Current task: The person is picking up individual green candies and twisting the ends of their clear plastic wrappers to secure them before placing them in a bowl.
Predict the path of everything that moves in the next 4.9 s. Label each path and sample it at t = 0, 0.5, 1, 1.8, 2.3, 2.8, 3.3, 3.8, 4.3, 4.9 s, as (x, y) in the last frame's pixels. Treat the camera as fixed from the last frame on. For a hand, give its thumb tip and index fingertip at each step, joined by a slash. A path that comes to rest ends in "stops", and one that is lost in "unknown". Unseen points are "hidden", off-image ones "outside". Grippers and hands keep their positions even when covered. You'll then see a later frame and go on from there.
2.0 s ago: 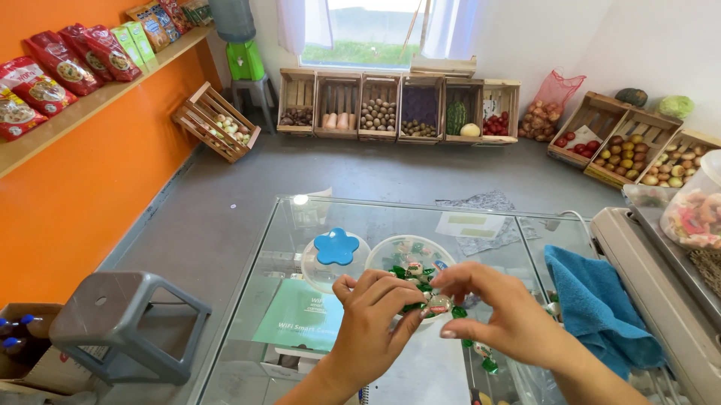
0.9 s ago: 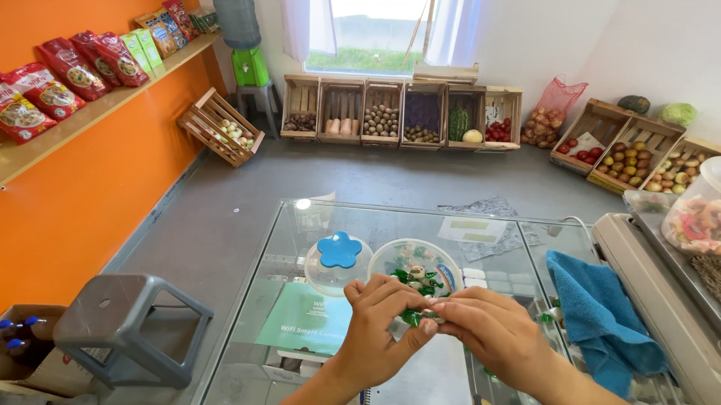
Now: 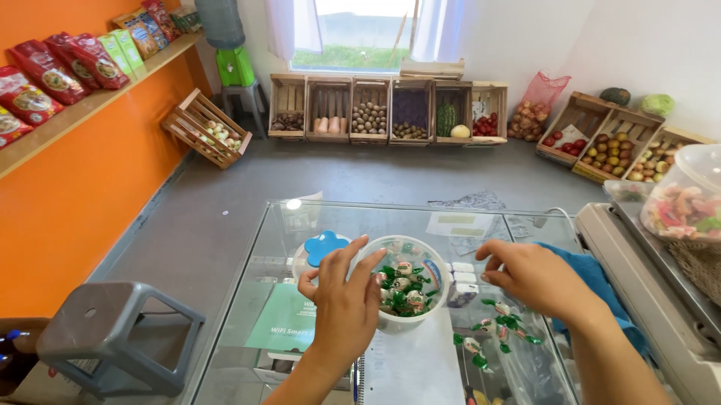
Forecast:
green wrapped candy: hidden (480, 271) (421, 296) (411, 316) (409, 306) (414, 304) hidden hidden hidden hidden
green wrapped candy: (539, 302) (539, 302) (539, 302) (539, 302) (539, 302) (539, 302) (539, 302) (527, 298) (420, 300) (417, 312)
left hand: (371, 279)/(384, 256) (389, 288)/(397, 276) (431, 323)/(411, 286) (385, 301)/(403, 307) (417, 311)/(410, 301) (406, 301)/(405, 324) (382, 283)/(390, 273) (387, 285)/(391, 282) (411, 308)/(404, 309) (396, 315)/(397, 326)
right hand: (486, 273)/(479, 264) (488, 281)/(481, 273) (429, 311)/(427, 291) (416, 324)/(408, 312) (419, 317)/(418, 300) (426, 296)/(432, 317) (503, 267)/(500, 261) (534, 305)/(526, 294) (429, 308)/(424, 299) (415, 326)/(413, 310)

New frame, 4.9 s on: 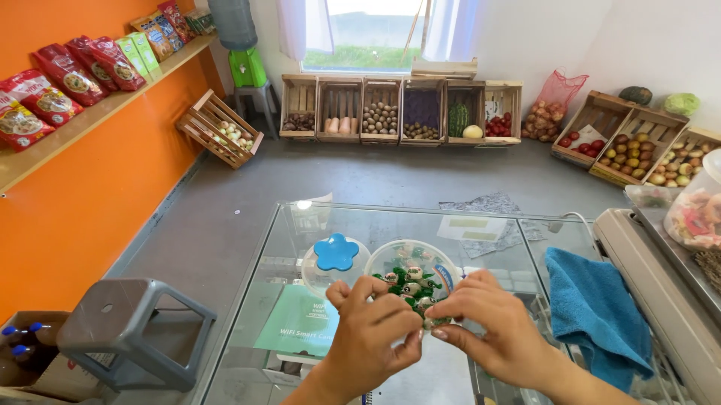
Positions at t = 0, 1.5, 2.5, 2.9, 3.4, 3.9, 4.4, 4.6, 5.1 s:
green wrapped candy: (501, 332) (501, 332) (485, 275) (423, 304) (425, 318) (424, 312) (428, 310) (428, 308) (416, 321)
left hand: (411, 321)/(412, 332) (400, 287)/(397, 265) (422, 309)/(418, 291) (411, 304)/(411, 301) (407, 316)/(409, 319) (408, 313)/(407, 309) (420, 318)/(422, 306) (418, 307)/(423, 308) (398, 302)/(413, 292)
right hand: (430, 334)/(429, 316) (466, 277)/(457, 252) (483, 289)/(474, 256) (429, 311)/(420, 292) (432, 295)/(415, 287) (428, 317)/(424, 318) (440, 307)/(430, 312) (437, 307)/(434, 321) (441, 317)/(432, 307)

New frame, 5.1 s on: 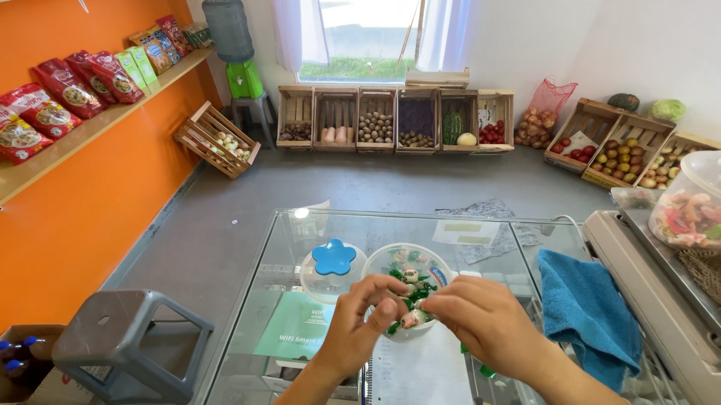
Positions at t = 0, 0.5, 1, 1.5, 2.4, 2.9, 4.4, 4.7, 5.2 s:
green wrapped candy: (476, 354) (476, 354) (476, 354) (476, 354) (458, 330) (429, 316) (411, 299) hidden hidden
left hand: (393, 300)/(408, 292) (405, 308)/(416, 335) (399, 299)/(410, 307) (381, 289)/(389, 282) (433, 334)/(421, 331) (414, 306)/(412, 321) (406, 299)/(405, 294) (400, 286)/(393, 256) (415, 294)/(413, 274)
right hand: (435, 314)/(426, 305) (422, 314)/(419, 307) (425, 312)/(424, 323) (429, 276)/(421, 254) (453, 338)/(452, 324) (437, 306)/(425, 303) (422, 297)/(425, 302) (430, 268)/(425, 246) (529, 338)/(521, 326)

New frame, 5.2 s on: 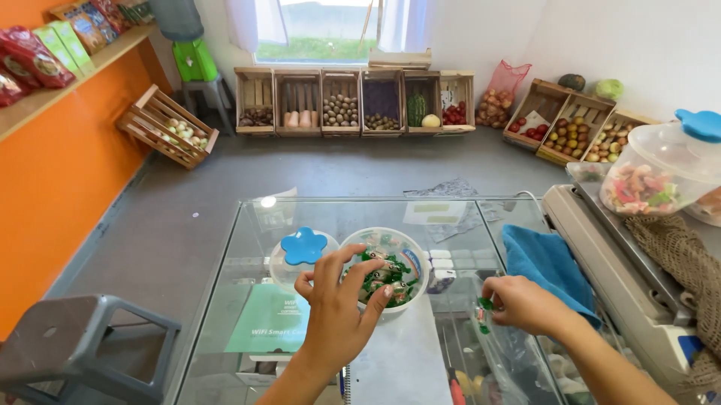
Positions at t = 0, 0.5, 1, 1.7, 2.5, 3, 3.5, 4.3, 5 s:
green wrapped candy: (492, 304) (445, 274) (391, 295) (404, 304) hidden hidden hidden hidden hidden
green wrapped candy: (481, 317) (481, 317) (481, 317) (481, 317) (481, 317) (481, 316) (406, 292) (400, 294) (400, 298)
left hand: (387, 287)/(384, 266) (399, 298)/(385, 270) (374, 285)/(378, 291) (397, 300)/(392, 300) (368, 278)/(360, 247) (372, 280)/(368, 255) (416, 316)/(402, 288) (391, 292)/(390, 293) (389, 296)/(384, 301)
right hand: (497, 317)/(490, 305) (447, 286)/(441, 268) (403, 294)/(388, 281) (410, 299)/(397, 292) (428, 250)/(412, 225) (479, 315)/(461, 298) (412, 292)/(407, 282) (405, 308)/(400, 284) (405, 304)/(400, 285)

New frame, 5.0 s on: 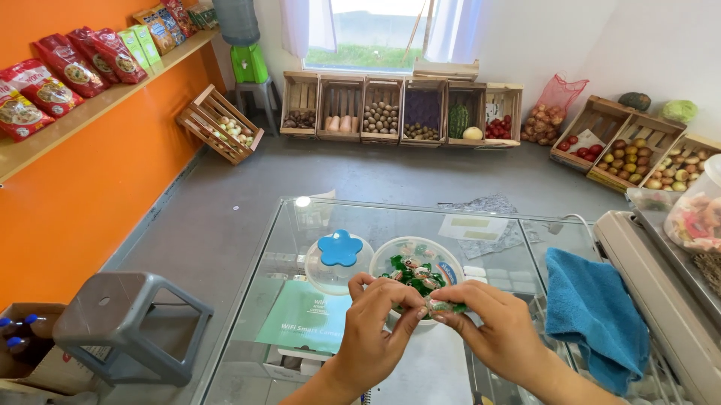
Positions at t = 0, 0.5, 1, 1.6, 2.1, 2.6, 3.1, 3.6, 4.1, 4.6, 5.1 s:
clear plastic bowl: (416, 277) (416, 277) (416, 277) (416, 277) (416, 277) (416, 277) (414, 281) (340, 218) (416, 261) (422, 268) (423, 268)
green wrapped candy: (436, 307) (444, 309) (432, 313) (434, 313) (430, 321) (425, 290) hidden hidden hidden hidden hidden
bunch of green wrapped candies: hidden hidden hidden hidden hidden hidden hidden (399, 259) (466, 335) (486, 345) (486, 345)
left hand: (423, 305)/(418, 309) (441, 312)/(438, 307) (433, 316)/(424, 311) (424, 297)/(427, 307) (425, 316)/(424, 333) (422, 293)/(419, 286) (415, 326)/(397, 279) (357, 259)/(308, 203) (420, 309)/(391, 240) (425, 310)/(394, 242) (471, 361)/(455, 323)
right hand: (437, 316)/(435, 296) (443, 313)/(446, 336) (446, 313)/(442, 322) (445, 307)/(445, 322) (440, 322)/(441, 313) (434, 288)/(433, 304) (478, 235)/(473, 225) (391, 267)/(389, 243) (462, 355)/(443, 327) unknown

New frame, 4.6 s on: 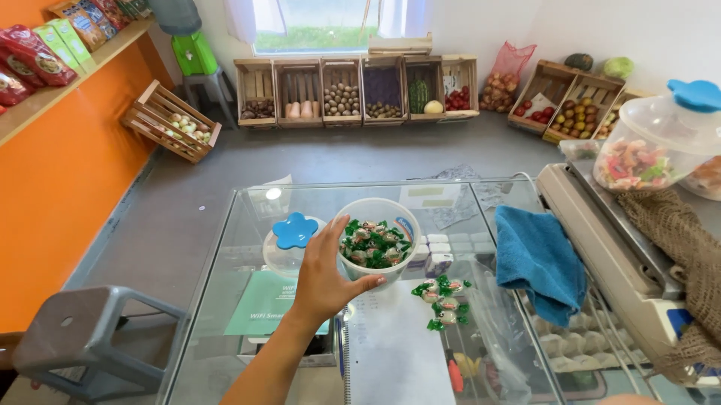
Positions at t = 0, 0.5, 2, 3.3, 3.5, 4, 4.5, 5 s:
green wrapped candy: hidden hidden (387, 262) (382, 233) (385, 231) hidden hidden hidden
green wrapped candy: hidden hidden hidden hidden hidden (445, 291) (451, 270) (415, 269)
left hand: (383, 280)/(347, 218) (421, 319)/(402, 286) (372, 261)/(375, 262) (381, 239)/(379, 228) (370, 224)/(377, 225) (361, 248)/(359, 238) (383, 257)/(384, 251) (414, 291)/(404, 265)

